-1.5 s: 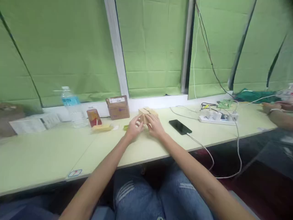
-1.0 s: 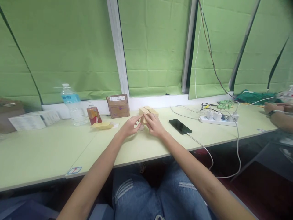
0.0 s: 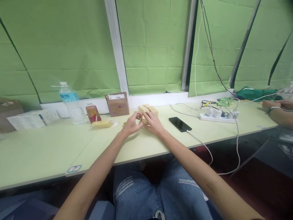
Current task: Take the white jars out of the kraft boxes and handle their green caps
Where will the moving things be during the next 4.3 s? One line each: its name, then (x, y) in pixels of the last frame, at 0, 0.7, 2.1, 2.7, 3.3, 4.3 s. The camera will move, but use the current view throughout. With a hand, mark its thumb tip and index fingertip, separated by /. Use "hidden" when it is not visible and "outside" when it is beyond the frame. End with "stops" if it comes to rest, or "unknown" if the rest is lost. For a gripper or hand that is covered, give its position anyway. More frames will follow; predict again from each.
small kraft box: (146, 119) (148, 119) (146, 119) (148, 118) (154, 117) (152, 114)
small white jar: hidden hidden hidden (141, 118) (134, 122) (135, 125)
green jar cap: hidden hidden hidden (138, 116) (132, 120) (134, 124)
left hand: (142, 122)/(143, 116) (143, 121)/(146, 118) (143, 119)/(143, 120) (136, 113)/(137, 114) (130, 117)/(131, 119) (132, 120)/(133, 122)
right hand: (145, 124)/(141, 113) (146, 123)/(146, 111) (144, 125)/(142, 113) (147, 123)/(147, 112) (157, 122)/(157, 114) (151, 119)/(153, 111)

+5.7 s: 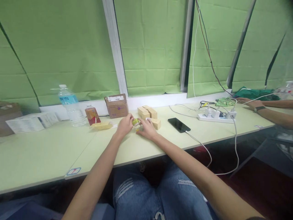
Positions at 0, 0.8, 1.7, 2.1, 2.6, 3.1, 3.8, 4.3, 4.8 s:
small white jar: (137, 125) (140, 120) (143, 121) (143, 120) (144, 119) (142, 120) (138, 129) stops
green jar cap: (136, 122) (138, 120) hidden hidden hidden (131, 114) (138, 118) (144, 118) (144, 120)
left hand: (133, 119)/(134, 120) (138, 115)/(138, 115) (143, 120)/(145, 117) (143, 119)/(145, 117) (143, 118)/(144, 116) (135, 113)/(132, 112) (141, 116)/(141, 115) (141, 117)/(141, 117) (142, 120)/(141, 120)
right hand: (137, 133)/(137, 119) (141, 122)/(138, 116) (142, 121)/(141, 120) (143, 121)/(141, 122) (143, 120)/(141, 119) (141, 122)/(140, 115) (139, 124)/(141, 112) (141, 122)/(142, 113) (141, 124)/(141, 115)

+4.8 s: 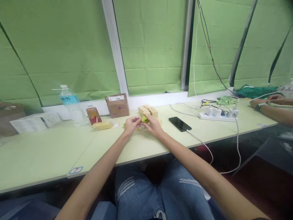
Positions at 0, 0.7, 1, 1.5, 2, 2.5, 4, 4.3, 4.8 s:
small kraft box: (158, 122) (158, 122) (158, 122) (158, 122) (158, 122) (158, 122) (157, 129) (158, 127) (159, 133)
green jar cap: (145, 119) (143, 116) (146, 120) (122, 114) (126, 128) (123, 129) (126, 131) stops
left hand: (143, 119)/(142, 120) (140, 115)/(142, 116) (145, 118)/(146, 118) (128, 114)/(122, 112) (129, 129)/(124, 131) (128, 133)/(125, 124) (166, 135)/(161, 121) (162, 134)/(160, 119) (158, 135)/(160, 129)
right hand: (141, 123)/(141, 114) (143, 120)/(143, 113) (145, 119)/(144, 120) (142, 122)/(141, 123) (135, 134)/(136, 137) (125, 129)/(125, 131) (157, 136)/(155, 120) (159, 132)/(157, 119) (160, 135)/(156, 128)

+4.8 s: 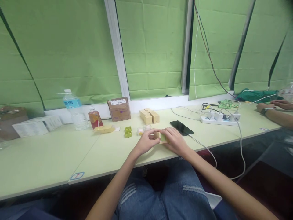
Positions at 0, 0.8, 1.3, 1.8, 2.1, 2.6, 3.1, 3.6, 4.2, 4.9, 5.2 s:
small kraft box: (162, 137) (162, 139) (163, 140) (162, 139) (162, 139) (166, 134) (166, 134) (162, 131) (159, 129) (104, 112) (108, 130)
left hand: (161, 139)/(163, 133) (162, 141)/(162, 135) (161, 142)/(163, 134) (160, 140)/(162, 134) (159, 140)/(162, 132) (156, 135)/(160, 132) (160, 138)/(164, 137) (158, 132)/(156, 127) (156, 127)/(154, 123) (100, 117)/(105, 111) (111, 132)/(112, 128)
right hand: (162, 139)/(158, 132) (158, 147)/(156, 132) (158, 148)/(156, 132) (159, 148)/(156, 132) (159, 148)/(156, 132) (163, 143)/(161, 129) (163, 140)/(160, 126) (164, 135)/(164, 137) (163, 132)/(163, 131) (160, 141)/(158, 142) (159, 144)/(157, 147)

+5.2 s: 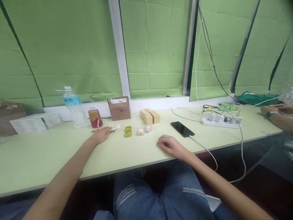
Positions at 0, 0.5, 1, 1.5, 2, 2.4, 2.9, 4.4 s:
small kraft box: (108, 129) (104, 131) (99, 136) stops
small kraft box: (156, 119) (156, 119) (156, 118) (162, 129) (163, 135) (162, 138) (163, 137) (165, 136)
left hand: (111, 131)/(112, 126) (115, 131)/(112, 129) (120, 113)/(122, 109) (157, 129)/(159, 124) (166, 138)/(159, 137) (165, 138)/(162, 136) (165, 140)/(164, 133) (162, 137)/(162, 136)
right hand: (159, 144)/(157, 147) (159, 145)/(157, 146) (154, 121)/(158, 115) (164, 133)/(163, 124) (160, 145)/(163, 128) (167, 143)/(160, 131) (165, 142)/(159, 130) (165, 140)/(162, 129)

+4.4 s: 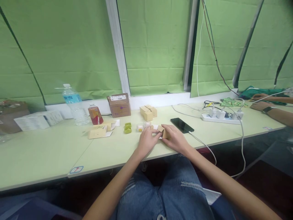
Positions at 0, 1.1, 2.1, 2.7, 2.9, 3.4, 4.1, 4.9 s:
small kraft box: (163, 133) (166, 127) stops
small white jar: hidden (147, 130) (146, 131) (141, 127) (145, 130) (152, 133) (151, 131) (149, 127)
green jar cap: hidden (146, 128) (142, 129) (136, 125) (141, 130) (148, 129) hidden hidden
left hand: (161, 133)/(161, 133) (144, 125)/(146, 127) (140, 125)/(141, 127) (134, 123)/(132, 124) (139, 128)/(138, 128) (154, 131)/(154, 129) (153, 128)/(153, 136) (148, 124)/(146, 124)
right hand: (164, 137)/(160, 126) (164, 131)/(165, 119) (139, 136)/(146, 121) (143, 134)/(144, 124) (145, 136)/(140, 124) (148, 136)/(148, 126) (150, 134)/(147, 126) (148, 131)/(145, 124)

